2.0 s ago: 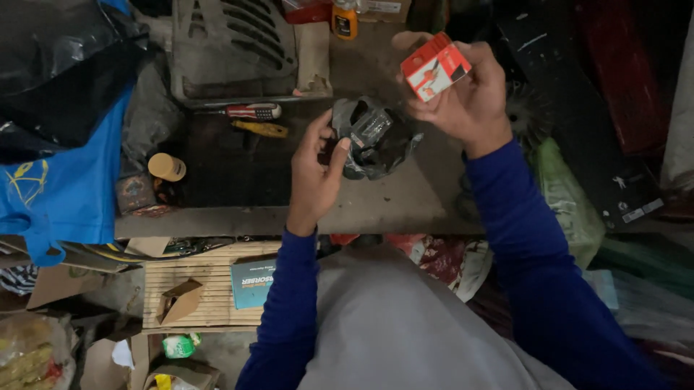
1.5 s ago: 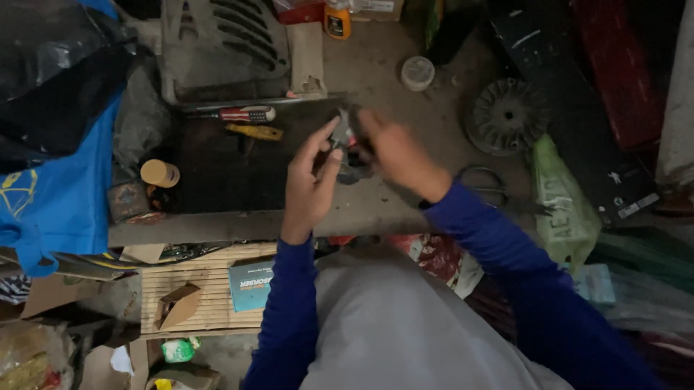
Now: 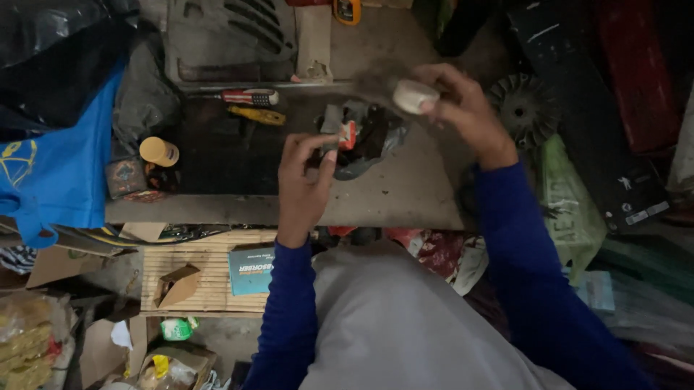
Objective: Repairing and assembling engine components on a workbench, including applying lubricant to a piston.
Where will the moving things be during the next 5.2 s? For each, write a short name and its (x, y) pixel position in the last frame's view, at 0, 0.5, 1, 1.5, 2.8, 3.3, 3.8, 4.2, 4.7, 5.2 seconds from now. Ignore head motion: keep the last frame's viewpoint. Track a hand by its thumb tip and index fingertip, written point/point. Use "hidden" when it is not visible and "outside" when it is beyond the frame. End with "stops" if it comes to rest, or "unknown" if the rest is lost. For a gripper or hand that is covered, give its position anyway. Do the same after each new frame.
small black plastic bag: (363, 141) (340, 141) (347, 152) (358, 160) (347, 157) (328, 161) (317, 177) (328, 169) (334, 153) (326, 159)
left hand: (333, 153)/(334, 138) (352, 173)/(359, 168) (320, 168)/(321, 141) (321, 148)/(302, 109) (293, 94)/(305, 55) (326, 116)/(327, 58) (324, 97)/(338, 96) (331, 126)/(329, 98) (334, 117)/(323, 116) (317, 109)/(335, 110)
right hand: (426, 98)/(418, 72) (367, 161)/(349, 129) (429, 126)/(422, 109) (413, 115)/(411, 111) (379, 85)/(371, 63) (362, 86)/(370, 82) (325, 124)/(328, 109) (338, 90)/(336, 93) (333, 144)/(334, 99) (353, 123)/(343, 104)

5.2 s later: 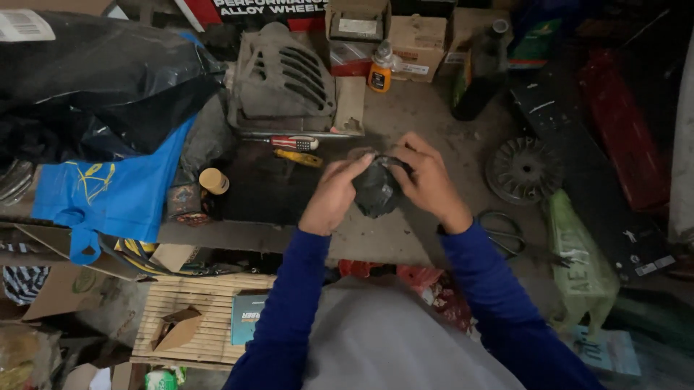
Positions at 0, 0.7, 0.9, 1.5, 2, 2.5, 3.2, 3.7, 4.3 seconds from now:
small black plastic bag: (376, 190) (374, 176) (372, 174) (385, 184) (296, 69) (288, 5) (296, 21) outside outside
dark grey oil bottle with green and yellow label: (480, 75) (480, 75) (480, 75) (480, 75) (480, 75) (480, 75) (480, 75) (474, 62) (500, 66)
small grey bottle cap: (500, 26) (500, 26) (500, 26) (500, 26) (500, 26) (500, 26) (500, 26) (513, 13) outside
left hand: (363, 157)/(376, 160) (353, 143)/(349, 162) (342, 143)/(343, 150) (385, 170)/(386, 148) (294, 50)/(295, 27) outside (283, 14)/outside (357, 28)/(365, 7) (439, 66)/(447, 49)
right hand: (390, 170)/(384, 154) (396, 165)/(401, 170) (401, 169)/(421, 174) (388, 162)/(388, 155) (396, 165)/(394, 151) (396, 163)/(393, 154) (297, 60)/(289, 16) (451, 48)/(469, 17) (543, 25)/(549, 19)

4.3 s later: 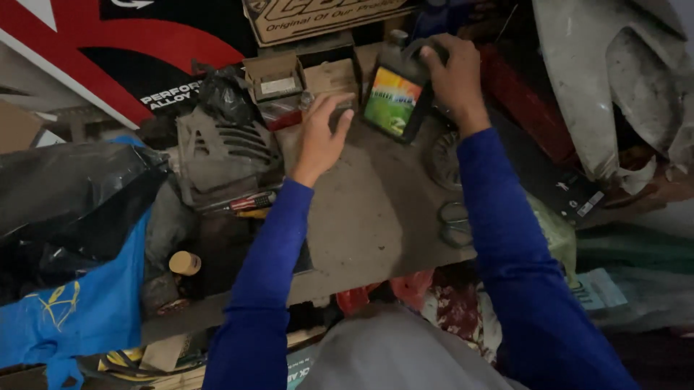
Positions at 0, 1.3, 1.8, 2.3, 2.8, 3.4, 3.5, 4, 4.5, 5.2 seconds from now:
dark grey oil bottle with green and yellow label: (397, 95) (376, 158) (363, 152) (357, 159) (329, 168) stops
blue oil bottle: (436, 22) (438, 24) (429, 32) (435, 17) (405, 134) (404, 158) (409, 158) (417, 166) stops
blue bottle cap: hidden outside outside (421, 27) (399, 83) (406, 123) (409, 124) (411, 124) (408, 126) (416, 121)
small grey bottle cap: (398, 36) (353, 141) (343, 141) (336, 144) (305, 153) stops
left hand: (349, 111)/(351, 95) (366, 144)/(364, 127) (352, 145)/(353, 126) (346, 150)/(335, 130) (315, 159)/(305, 140) (411, 171)/(377, 113) (423, 165)/(386, 109) (425, 164)/(387, 124) (421, 166)/(381, 129) (421, 169)/(381, 130)
right hand: (419, 52)/(422, 46) (464, 3)/outside (463, 7)/outside outside (425, 114)/(435, 97) (410, 151)/(434, 118) (399, 147)/(422, 115) (403, 149)/(415, 116) (398, 148)/(409, 117) (419, 155)/(394, 117)

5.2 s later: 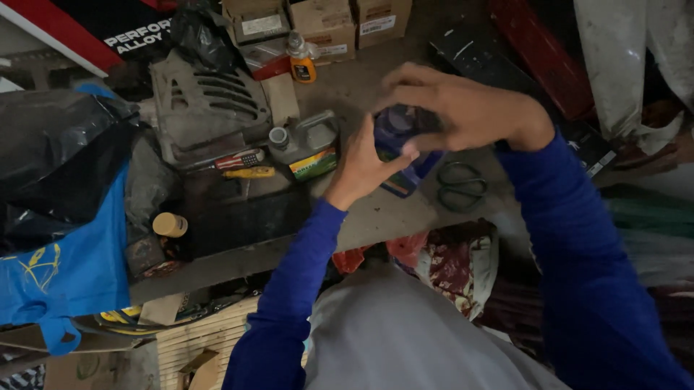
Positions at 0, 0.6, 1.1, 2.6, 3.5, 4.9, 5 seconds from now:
dark grey oil bottle with green and yellow label: (306, 149) (306, 149) (306, 149) (313, 154) (315, 146) (324, 149) (322, 149)
blue oil bottle: (406, 157) (410, 154) (408, 169) (379, 175) stops
blue bottle cap: (402, 117) (440, 95) (411, 145) hidden hidden hidden hidden
left hand: (412, 157)/(370, 109) (416, 158)/(391, 104) (417, 187)/(397, 141) (304, 155)/(267, 132) (299, 155)/(266, 130) (307, 157)/(274, 128) (304, 157)/(263, 126)
right hand: (405, 156)/(378, 108) (430, 105)/(434, 79) (415, 161)/(407, 137) (326, 120)/(306, 93) (275, 159)/(266, 141) (280, 159)/(265, 151) (278, 160)/(264, 147)

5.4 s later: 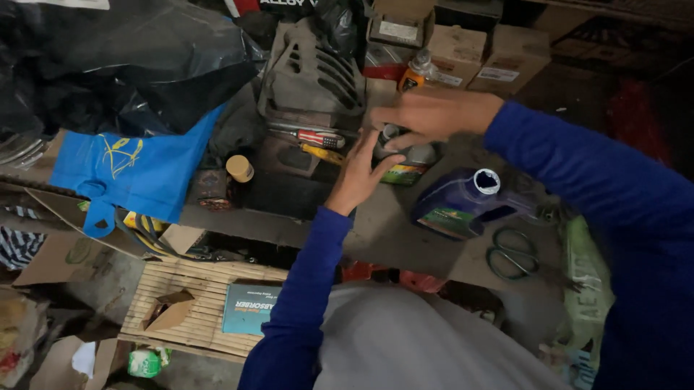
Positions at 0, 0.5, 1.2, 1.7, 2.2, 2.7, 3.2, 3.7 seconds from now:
dark grey oil bottle with green and yellow label: (406, 158) (411, 159) (397, 162) (390, 152) (399, 152) (395, 132) (397, 149) (404, 137)
small grey bottle cap: (390, 131) (391, 135) (391, 143) (387, 136) (407, 138) (420, 163) (422, 165) hidden
left hand: (400, 159)/(380, 121) (402, 158)/(388, 125) (410, 167)/(385, 132) (404, 163)/(371, 124) (415, 165)/(385, 126) (398, 175)/(406, 144) (397, 190)/(408, 152) (405, 163)/(376, 117)
right hand: (388, 150)/(384, 127) (389, 149)/(380, 131) (393, 156)/(398, 131) (387, 158)/(388, 123) (405, 157)/(411, 123) (426, 193)/(431, 149) (431, 195)/(446, 168) (445, 132)/(441, 91)

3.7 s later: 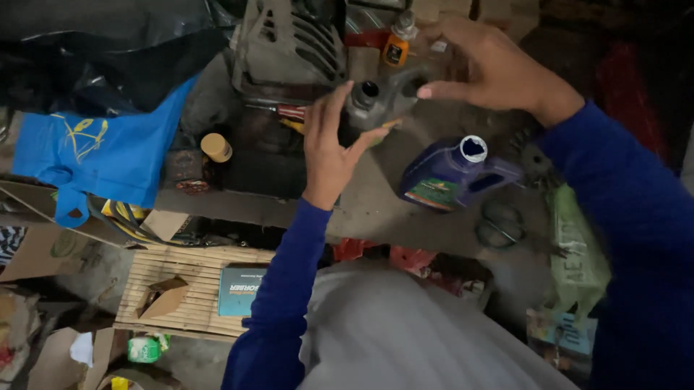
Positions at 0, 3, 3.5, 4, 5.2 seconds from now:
dark grey oil bottle with green and yellow label: (382, 105) hidden hidden hidden (528, 150)
blue oil bottle: (450, 177) (465, 169) (466, 170) (456, 171) (456, 177)
left hand: (384, 133)/(350, 85) (466, 178)/(458, 136) (467, 178)/(462, 135) (465, 180)/(462, 136) (467, 187)/(463, 145)

